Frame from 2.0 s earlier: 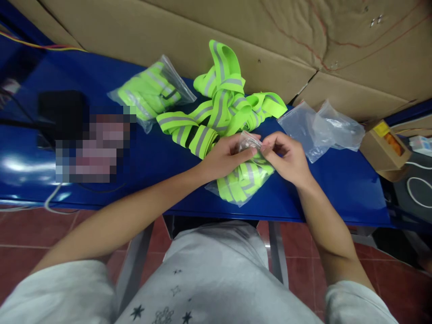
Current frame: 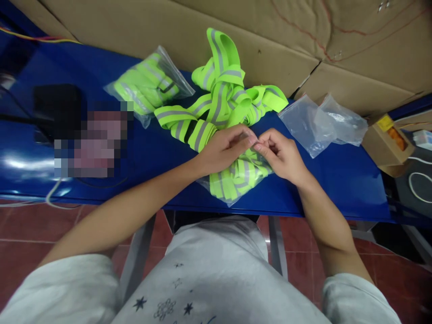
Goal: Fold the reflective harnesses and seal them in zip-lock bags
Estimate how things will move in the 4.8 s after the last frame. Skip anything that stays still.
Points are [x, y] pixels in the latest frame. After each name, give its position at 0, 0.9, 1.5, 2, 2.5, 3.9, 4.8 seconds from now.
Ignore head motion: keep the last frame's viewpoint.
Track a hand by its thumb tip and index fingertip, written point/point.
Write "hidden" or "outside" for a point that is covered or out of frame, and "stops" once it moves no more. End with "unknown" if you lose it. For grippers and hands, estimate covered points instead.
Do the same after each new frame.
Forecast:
zip-lock bag with folded reflective harness: [236, 173] [251, 154] [247, 158] [277, 130] hidden [148, 43] [148, 43]
neon reflective harness with black buckle: [198, 121] [198, 121] [211, 113] [222, 118] [232, 134] [250, 154] [269, 129]
left hand: [260, 138]/[253, 145] [197, 75]/[197, 94] [218, 156]/[221, 128] [245, 147]/[240, 150] [233, 121]/[237, 131] [210, 187]/[205, 183] [183, 165]/[189, 150]
right hand: [255, 146]/[261, 149] [274, 126]/[277, 140] [257, 143]/[258, 143] [294, 112]/[295, 103] unknown

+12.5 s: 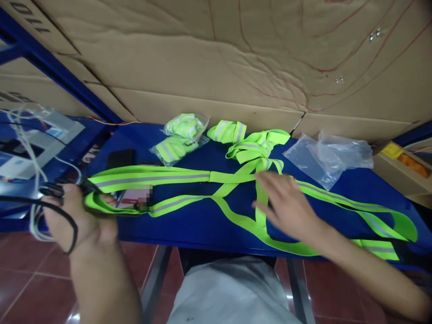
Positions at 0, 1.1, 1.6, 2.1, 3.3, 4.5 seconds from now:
neon reflective harness with black buckle: [236, 193] [230, 202] [235, 203] [252, 228] [251, 210] [250, 210]
right hand: [259, 202]/[255, 174] [391, 238]/[399, 244] outside [416, 217]/outside [275, 187]/[255, 168] [273, 173]/[274, 137]

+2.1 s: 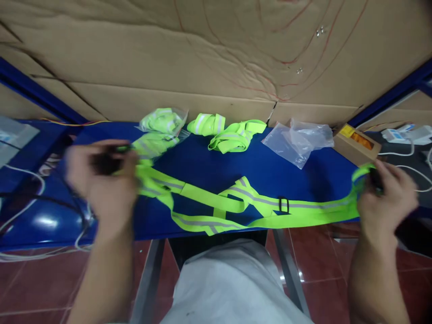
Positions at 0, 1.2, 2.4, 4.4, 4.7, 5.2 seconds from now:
neon reflective harness with black buckle: [236, 205] [235, 191] [232, 189] [233, 200] [230, 195] [229, 198]
left hand: [144, 148]/[128, 142] [223, 165]/[231, 170] [227, 178]/[240, 148] [231, 208]/[222, 211] [231, 164]/[237, 173] [240, 170]/[238, 147]
right hand: [361, 178]/[371, 161] [255, 170]/[234, 154] [249, 154]/[248, 123] unknown

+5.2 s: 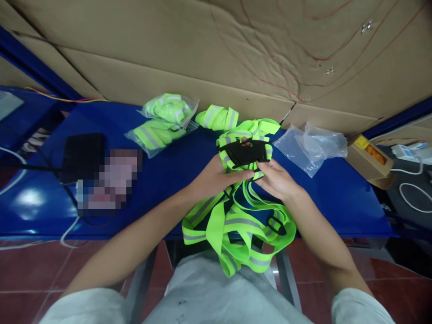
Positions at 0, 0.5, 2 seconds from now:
neon reflective harness with black buckle: [242, 205] [238, 207] [255, 114]
left hand: [259, 176]/[256, 150] [255, 174]/[252, 151] [273, 86]/[276, 81]
right hand: [256, 162]/[244, 161] [248, 159]/[239, 159] [343, 119]/[338, 97]

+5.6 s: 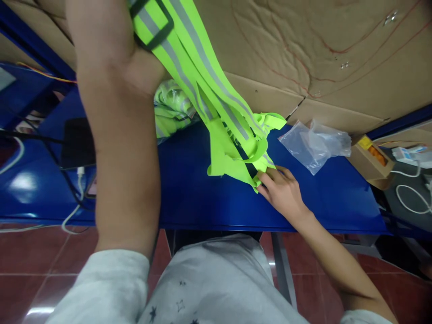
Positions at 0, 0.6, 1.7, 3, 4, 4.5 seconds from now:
neon reflective harness with black buckle: [213, 99] [279, 128] [245, 146] [241, 179] stops
right hand: [258, 181]/[256, 176] [318, 111]/[314, 63] [277, 118]/[275, 73] [246, 152]/[247, 147] [247, 160]/[247, 149] [244, 160]/[244, 150]

